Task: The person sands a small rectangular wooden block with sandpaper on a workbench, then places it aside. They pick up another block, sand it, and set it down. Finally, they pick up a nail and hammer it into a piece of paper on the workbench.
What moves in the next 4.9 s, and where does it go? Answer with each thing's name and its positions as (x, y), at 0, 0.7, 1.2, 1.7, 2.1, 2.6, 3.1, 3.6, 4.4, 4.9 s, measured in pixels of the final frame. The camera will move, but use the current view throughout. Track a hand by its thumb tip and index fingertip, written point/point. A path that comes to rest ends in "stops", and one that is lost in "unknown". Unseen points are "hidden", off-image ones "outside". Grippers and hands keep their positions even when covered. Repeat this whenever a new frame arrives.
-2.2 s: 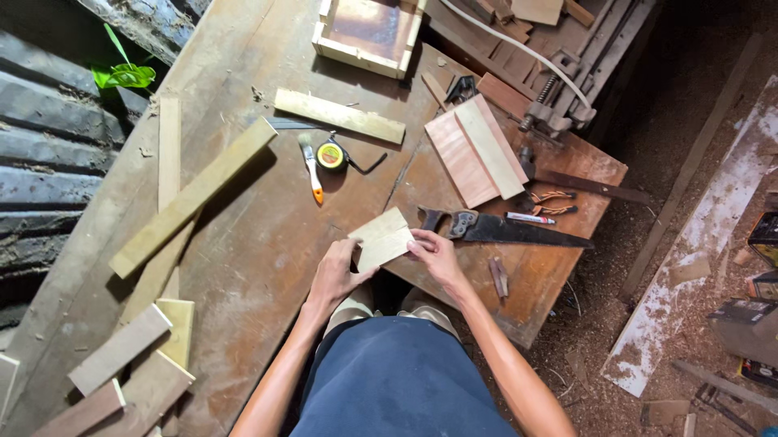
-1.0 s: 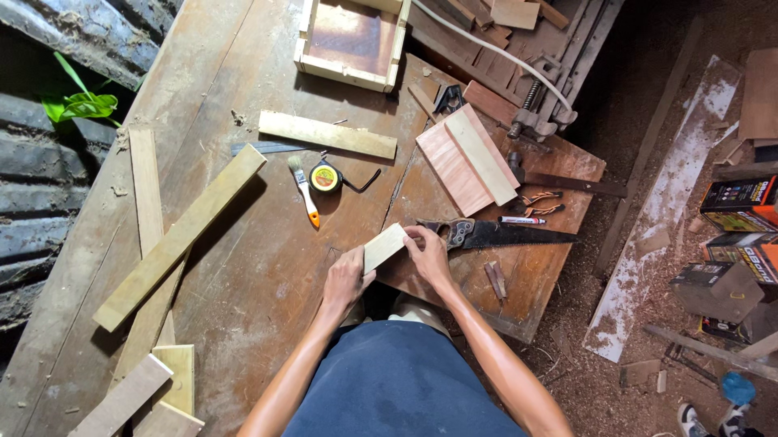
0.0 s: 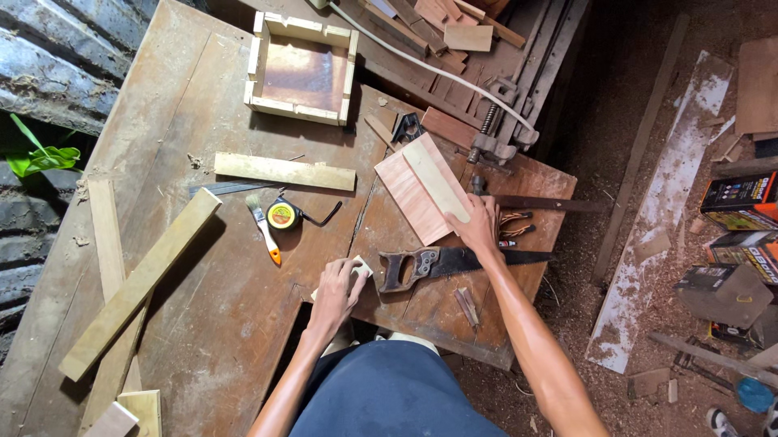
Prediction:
small rectangular wooden block: (355, 269) (344, 282) (344, 282) (344, 282) (344, 282) (344, 282) (344, 282) (344, 282) (279, 307) (277, 310)
stack of small pale wooden blocks: (357, 273) (340, 280) stops
long pale wooden strip: (436, 180) (372, 218) (346, 202) (328, 177) stops
plywood panel with one white face: (417, 194) (417, 194) (428, 189) (420, 197) (355, 240) (273, 296) (258, 302) (244, 325) (259, 348) (255, 350)
left hand: (364, 275)/(358, 264) (374, 234)/(369, 229) (339, 203)/(333, 193) (345, 217)/(335, 208) (338, 269)/(342, 272) (243, 337)/(241, 347) (262, 357)/(238, 329) (176, 289)/(191, 314) (181, 301)/(206, 330) (173, 308)/(204, 328)
right hand: (446, 216)/(470, 194) (381, 258)/(396, 231) (448, 216)/(474, 189) (431, 216)/(437, 209) (374, 277)/(373, 260) (309, 301)/(314, 291) (250, 327)/(257, 324) (243, 374)/(239, 348) (231, 351)/(198, 328) (228, 356)/(197, 330)

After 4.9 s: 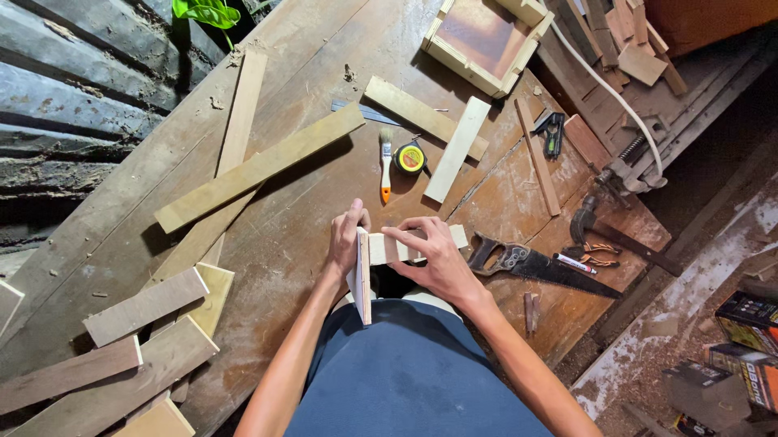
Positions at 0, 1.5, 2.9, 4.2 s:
left hand: (354, 202)/(357, 234) (383, 260)/(370, 233) (381, 262)/(369, 235) (375, 258)/(367, 236)

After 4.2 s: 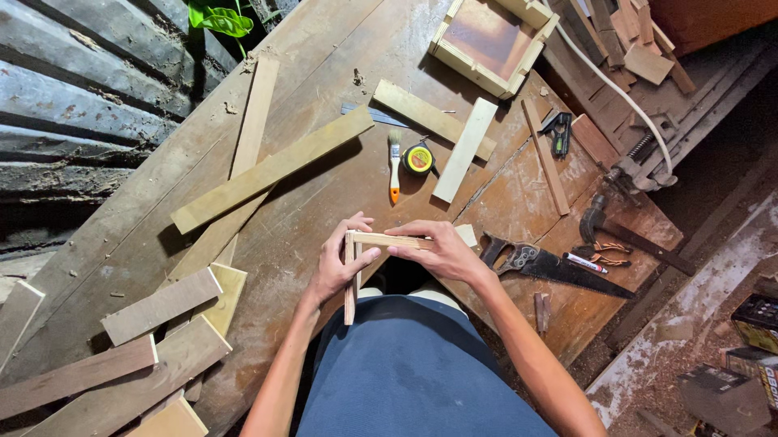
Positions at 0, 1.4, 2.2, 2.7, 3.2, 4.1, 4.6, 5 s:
small rectangular wooden block: (388, 240) (395, 253) stops
left hand: (375, 253)/(368, 232) (379, 273)/(373, 234) (378, 268)/(372, 235) (380, 267)/(375, 236) stops
right hand: (393, 252)/(391, 235) (394, 240)/(391, 260) (395, 237)/(394, 259) (398, 237)/(395, 258) (397, 238)/(394, 259) (399, 237)/(395, 258) (414, 221)/(395, 242) (431, 224)/(413, 231)

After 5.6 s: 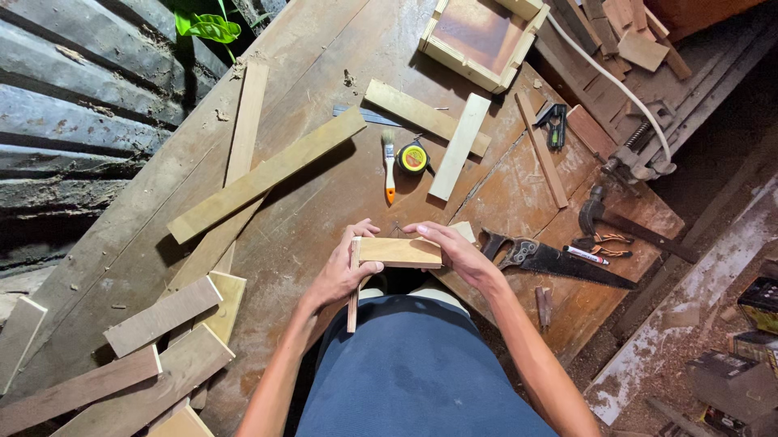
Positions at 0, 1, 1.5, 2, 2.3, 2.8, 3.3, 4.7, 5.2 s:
small rectangular wooden block: (399, 252) (391, 248) (351, 222) (368, 221) (398, 232) (402, 236) (402, 237) (389, 239) (391, 223)
plywood panel with one white face: (354, 285) (352, 285) (343, 275) (349, 271) (365, 281) (369, 283) (369, 284) (362, 286) (367, 272)
left hand: (383, 264)/(371, 238) (373, 264)/(363, 238) (330, 244)/(331, 223) (346, 241)/(343, 219) (380, 252)/(370, 230) (386, 257)/(374, 232) (385, 258)/(373, 234) (370, 261)/(364, 234) (377, 249)/(356, 226)
right hand: (420, 229)/(405, 233) (436, 222)/(418, 228) (398, 246)/(389, 244) (386, 247)/(381, 228) (413, 227)/(403, 219) (410, 235)/(398, 227) (404, 239)/(395, 228) (403, 244)/(399, 221) (383, 301)/(404, 257)

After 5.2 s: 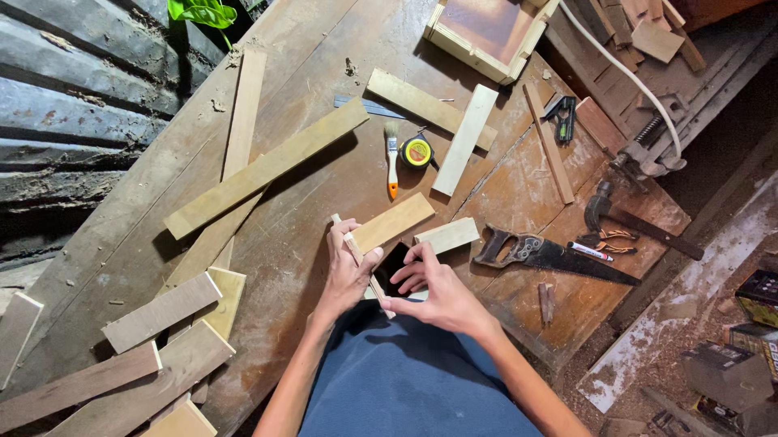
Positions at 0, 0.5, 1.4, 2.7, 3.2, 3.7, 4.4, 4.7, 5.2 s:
small rectangular wooden block: (393, 223) (391, 213) (396, 215) (398, 212) (399, 223) (396, 220) (377, 203) (365, 203) (370, 210)
plywood panel with one white face: (368, 274) (363, 249) (371, 255) (376, 260) (370, 263) (377, 265) (363, 259) (338, 264) (346, 262)
left hand: (378, 250)/(357, 227) (383, 244)/(354, 223) (386, 252)/(358, 220) (366, 266)/(385, 254) (366, 280)/(380, 265) (368, 275)/(384, 262) (367, 255)/(374, 237) (358, 236)/(362, 227) (367, 235)/(373, 230)
right hand: (386, 305)/(406, 259) (381, 273)/(380, 222) (381, 275)/(382, 227) (390, 276)/(389, 235) (395, 284)/(387, 245) (395, 279)/(388, 242) (380, 262)/(387, 225) (367, 253)/(374, 223) (378, 248)/(382, 226)

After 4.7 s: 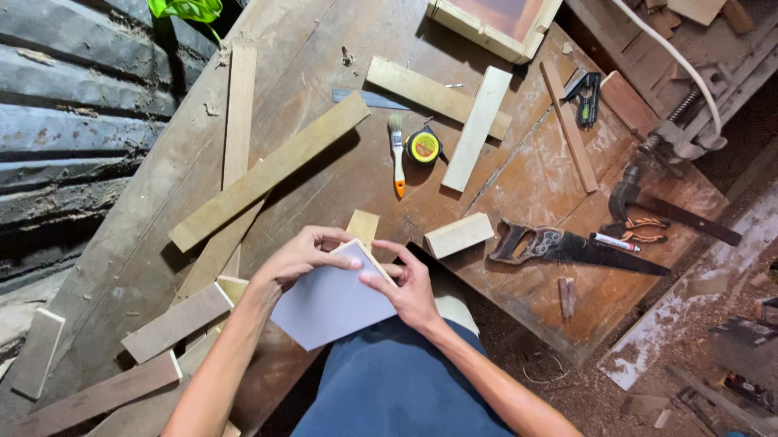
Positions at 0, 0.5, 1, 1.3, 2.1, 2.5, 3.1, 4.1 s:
small rectangular wooden block: (361, 228) (369, 227) (375, 221) (376, 222) (380, 222) (381, 225) stops
plywood panel with one white face: (336, 297) (346, 288) (348, 278) (347, 275) (345, 279) (348, 281) (348, 279) (343, 285)
left hand: (355, 268)/(360, 252) (366, 259)/(374, 247) (367, 255)/(376, 245) (367, 250)/(379, 241) (373, 253)/(381, 246) (374, 256)/(381, 250) (374, 257)/(381, 251) (379, 249)/(381, 254)
right hand: (365, 285)/(372, 248) (378, 271)/(383, 242) (378, 269)/(384, 242) (378, 267)/(390, 238) (380, 269)/(391, 243) stops

